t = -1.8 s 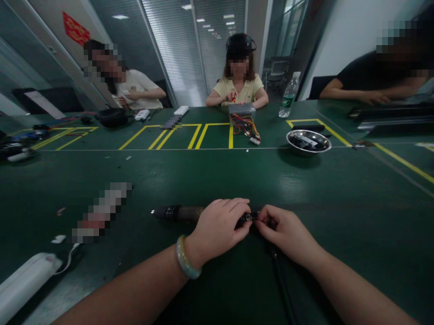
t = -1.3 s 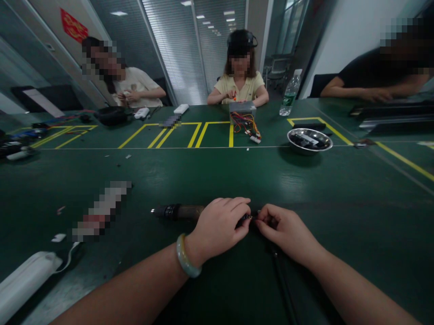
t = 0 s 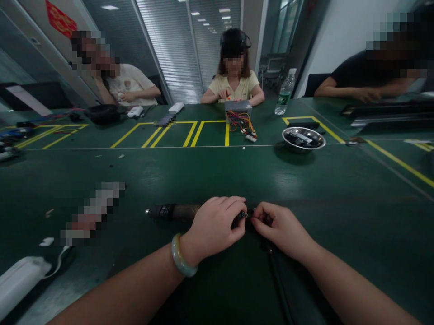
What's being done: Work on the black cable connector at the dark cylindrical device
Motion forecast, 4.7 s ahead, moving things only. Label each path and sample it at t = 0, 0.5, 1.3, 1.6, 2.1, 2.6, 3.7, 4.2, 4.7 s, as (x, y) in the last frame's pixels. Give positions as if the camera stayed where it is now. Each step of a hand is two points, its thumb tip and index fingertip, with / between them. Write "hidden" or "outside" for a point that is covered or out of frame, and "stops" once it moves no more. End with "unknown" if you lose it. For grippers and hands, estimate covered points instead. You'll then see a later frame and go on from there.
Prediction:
black cable connector: (243, 215) (243, 215) (244, 216) (244, 215) (244, 215) (244, 216) (251, 212) (253, 214) (247, 215)

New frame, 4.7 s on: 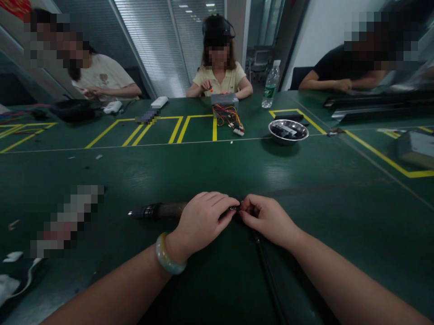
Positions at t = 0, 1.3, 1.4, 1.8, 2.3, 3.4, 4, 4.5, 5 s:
right hand: (243, 214)/(244, 216) (243, 214)/(245, 216) (243, 213)/(245, 215) (243, 214)/(244, 216) (244, 222)/(248, 226) (243, 223)/(246, 221) (242, 208)/(245, 210) (243, 210)/(246, 211) (244, 212)/(247, 213)

